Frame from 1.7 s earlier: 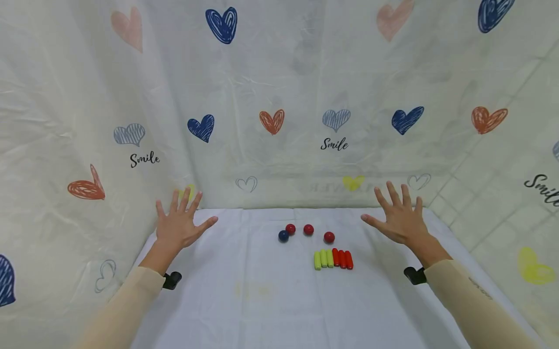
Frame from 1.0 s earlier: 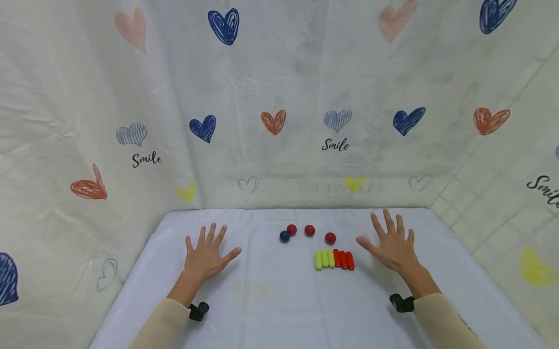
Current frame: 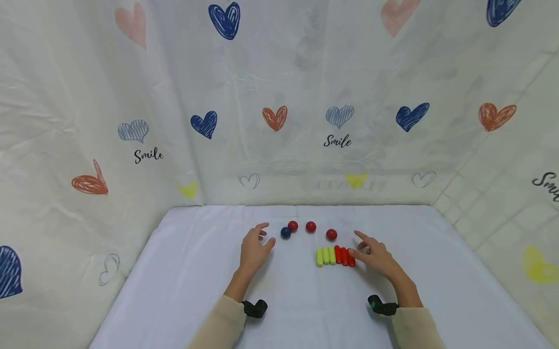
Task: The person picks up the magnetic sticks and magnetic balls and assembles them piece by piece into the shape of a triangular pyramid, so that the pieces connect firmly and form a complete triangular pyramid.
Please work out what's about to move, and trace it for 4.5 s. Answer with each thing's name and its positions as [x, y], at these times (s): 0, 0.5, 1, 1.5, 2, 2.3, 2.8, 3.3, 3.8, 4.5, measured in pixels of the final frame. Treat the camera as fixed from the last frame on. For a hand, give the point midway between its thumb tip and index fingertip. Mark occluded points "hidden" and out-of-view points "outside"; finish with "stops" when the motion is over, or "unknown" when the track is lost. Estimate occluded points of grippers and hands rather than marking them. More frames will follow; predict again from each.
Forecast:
blue magnetic ball: [286, 233] [285, 232] [289, 233] [286, 235] [278, 238] [274, 238] [275, 241] [280, 244] [285, 247] [286, 253]
red magnetic stick: [352, 259] [351, 257] [353, 253] [356, 252] [351, 248] [339, 244] [316, 243] [308, 247] [302, 250] [299, 254]
left hand: [279, 233] [294, 232] [298, 233] [296, 235] [287, 238] [283, 238] [283, 240] [288, 244] [294, 247] [296, 254]
right hand: [359, 243] [357, 253] [362, 253] [365, 253] [359, 250] [347, 247] [326, 245] [316, 250] [310, 253] [309, 253]

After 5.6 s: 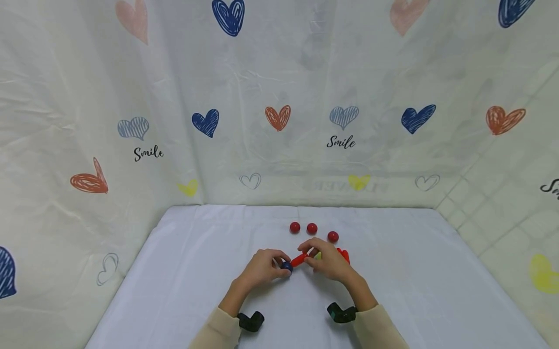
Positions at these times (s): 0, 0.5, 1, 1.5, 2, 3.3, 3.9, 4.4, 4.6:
blue magnetic ball: [286, 267] [279, 263] [270, 258] stops
red magnetic stick: [299, 260] [291, 256] [283, 252] stops
red magnetic ball: [333, 237] [333, 237] [333, 237] [333, 237] [332, 236] [314, 241] [299, 244] [295, 247] [295, 247]
left hand: [298, 269] [290, 265] [282, 261] stops
right hand: [309, 256] [329, 241] [345, 236] [343, 234] [338, 237] [319, 242] [305, 245] [300, 249] [300, 249]

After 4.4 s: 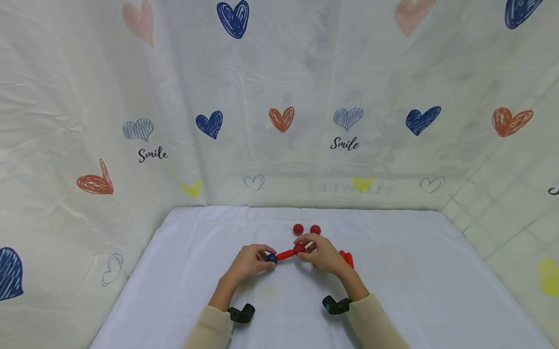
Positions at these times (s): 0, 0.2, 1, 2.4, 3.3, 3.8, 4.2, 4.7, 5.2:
blue magnetic ball: [272, 259] [272, 259] [271, 261] [267, 273] stops
red magnetic ball: [299, 249] [299, 249] [298, 250] [287, 252] [281, 249] stops
right hand: [303, 251] [304, 251] [304, 253] [314, 244] [359, 245] [355, 260] [363, 259] [364, 260] [363, 255]

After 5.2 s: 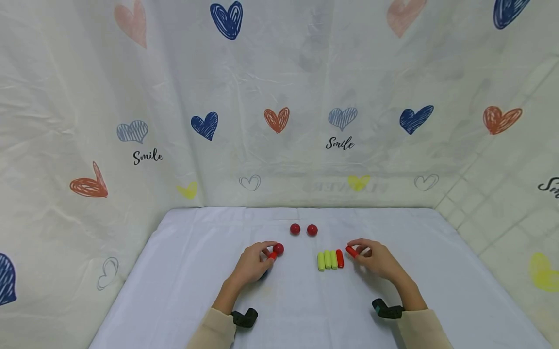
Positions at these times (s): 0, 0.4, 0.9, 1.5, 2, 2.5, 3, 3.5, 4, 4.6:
blue magnetic ball: [264, 275] [264, 276] [264, 276] [265, 276] [264, 276] [266, 276] [269, 280] [275, 289] stops
red magnetic stick: [273, 257] [273, 257] [273, 257] [273, 257] [273, 257] [274, 258] [274, 268] [276, 272] stops
red magnetic stick: [352, 252] [344, 251] [328, 254] [305, 257] [292, 255] [289, 257] stops
right hand: [359, 253] [351, 251] [335, 256] [313, 259] [299, 258] [296, 259] [298, 258] [299, 257] [298, 255] [319, 239]

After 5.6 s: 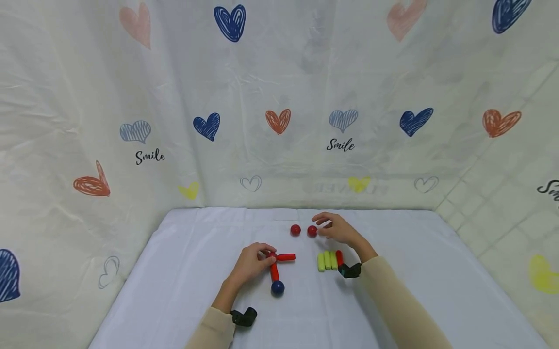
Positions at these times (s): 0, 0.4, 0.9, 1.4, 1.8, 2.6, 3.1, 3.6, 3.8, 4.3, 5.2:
red magnetic ball: [312, 231] [311, 231] [312, 233] [301, 238] [279, 248] [277, 242] [289, 238] [300, 244] [299, 248] [299, 252] [296, 251]
red magnetic ball: [295, 230] [295, 230] [295, 230] [289, 229] [262, 240] stops
right hand: [323, 226] [319, 231] [319, 234] [322, 233] [306, 239] [283, 243] [294, 240] [305, 246] [305, 249] [305, 254] [338, 241]

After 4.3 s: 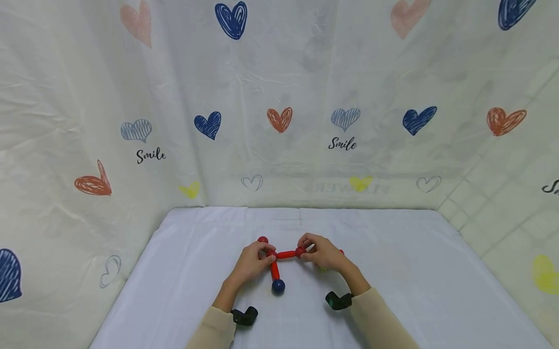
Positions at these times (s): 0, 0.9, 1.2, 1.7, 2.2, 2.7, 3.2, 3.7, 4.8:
blue magnetic ball: [278, 287] [287, 289] [288, 289] [289, 289] [292, 288] [293, 288] [294, 286] [297, 284] [298, 282]
red magnetic stick: [341, 252] [341, 252] [342, 259] [342, 260] [344, 261] [345, 262] [348, 260] [335, 250] [301, 264]
left hand: [282, 255] [282, 259] [283, 261] [285, 267] stops
right hand: [307, 253] [339, 241] [348, 252] [349, 256] [350, 258] [349, 260] [353, 258] [340, 248] [307, 260]

